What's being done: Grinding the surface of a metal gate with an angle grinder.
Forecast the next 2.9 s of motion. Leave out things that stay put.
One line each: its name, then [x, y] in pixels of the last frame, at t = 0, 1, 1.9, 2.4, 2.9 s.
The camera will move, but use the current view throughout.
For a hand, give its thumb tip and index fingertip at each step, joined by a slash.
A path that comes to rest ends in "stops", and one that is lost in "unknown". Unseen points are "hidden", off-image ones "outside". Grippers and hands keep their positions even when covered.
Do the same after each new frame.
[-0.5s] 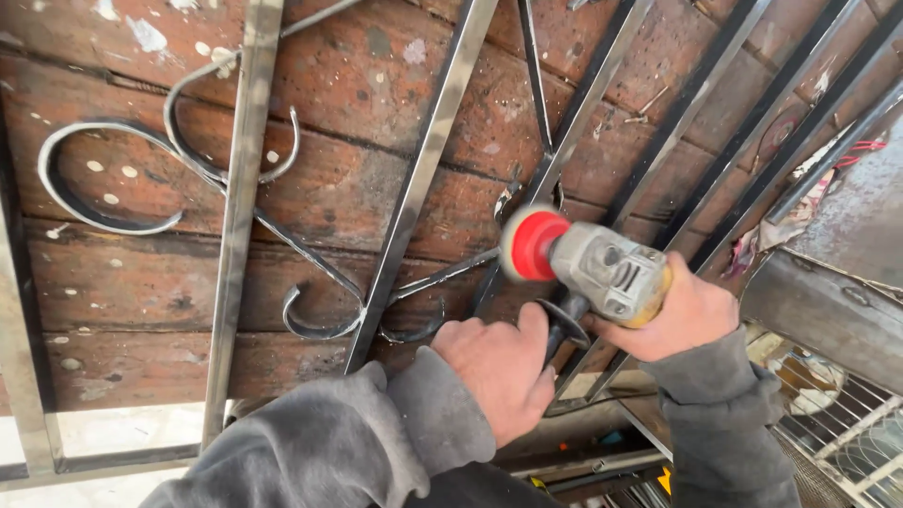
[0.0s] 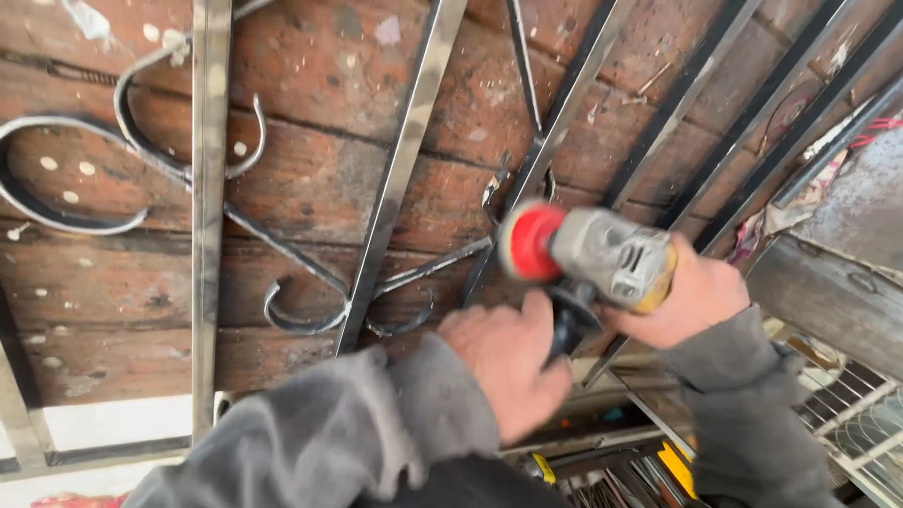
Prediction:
gray and yellow angle grinder with red cup brush: [604, 255] [593, 247] [571, 295] stops
left hand: [563, 367]/[528, 330] [548, 379]/[522, 314] [524, 395]/[496, 357] [516, 394]/[491, 357] [534, 399]/[500, 363]
right hand: [599, 308]/[647, 247] [591, 314]/[640, 252] [561, 333]/[612, 287] [548, 335]/[603, 292] [554, 344]/[606, 301]

